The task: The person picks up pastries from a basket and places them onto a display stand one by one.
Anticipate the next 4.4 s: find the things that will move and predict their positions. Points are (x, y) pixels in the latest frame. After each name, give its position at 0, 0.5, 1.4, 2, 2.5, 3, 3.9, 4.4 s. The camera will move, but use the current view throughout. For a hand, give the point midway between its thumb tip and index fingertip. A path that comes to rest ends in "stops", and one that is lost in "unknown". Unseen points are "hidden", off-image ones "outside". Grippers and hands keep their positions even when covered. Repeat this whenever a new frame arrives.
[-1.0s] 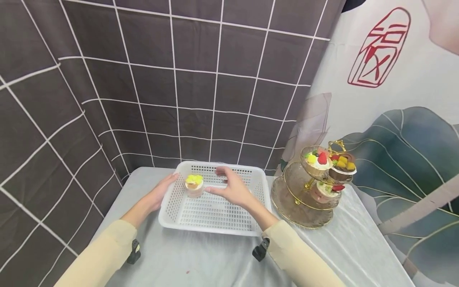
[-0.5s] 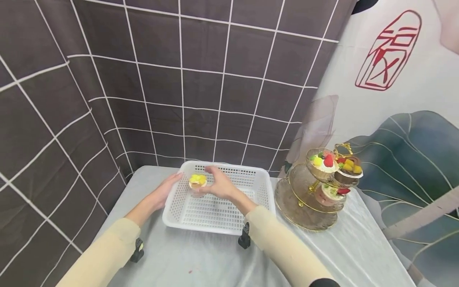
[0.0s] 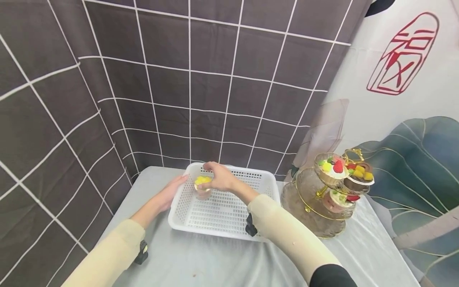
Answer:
cupcake with yellow fruit topping: (203, 186) (204, 186) (209, 190) (236, 197) (282, 191) (320, 199) (323, 192) (319, 192)
right hand: (203, 177) (205, 186) (212, 190) (239, 197) (286, 193) (325, 200) (328, 195) (324, 193)

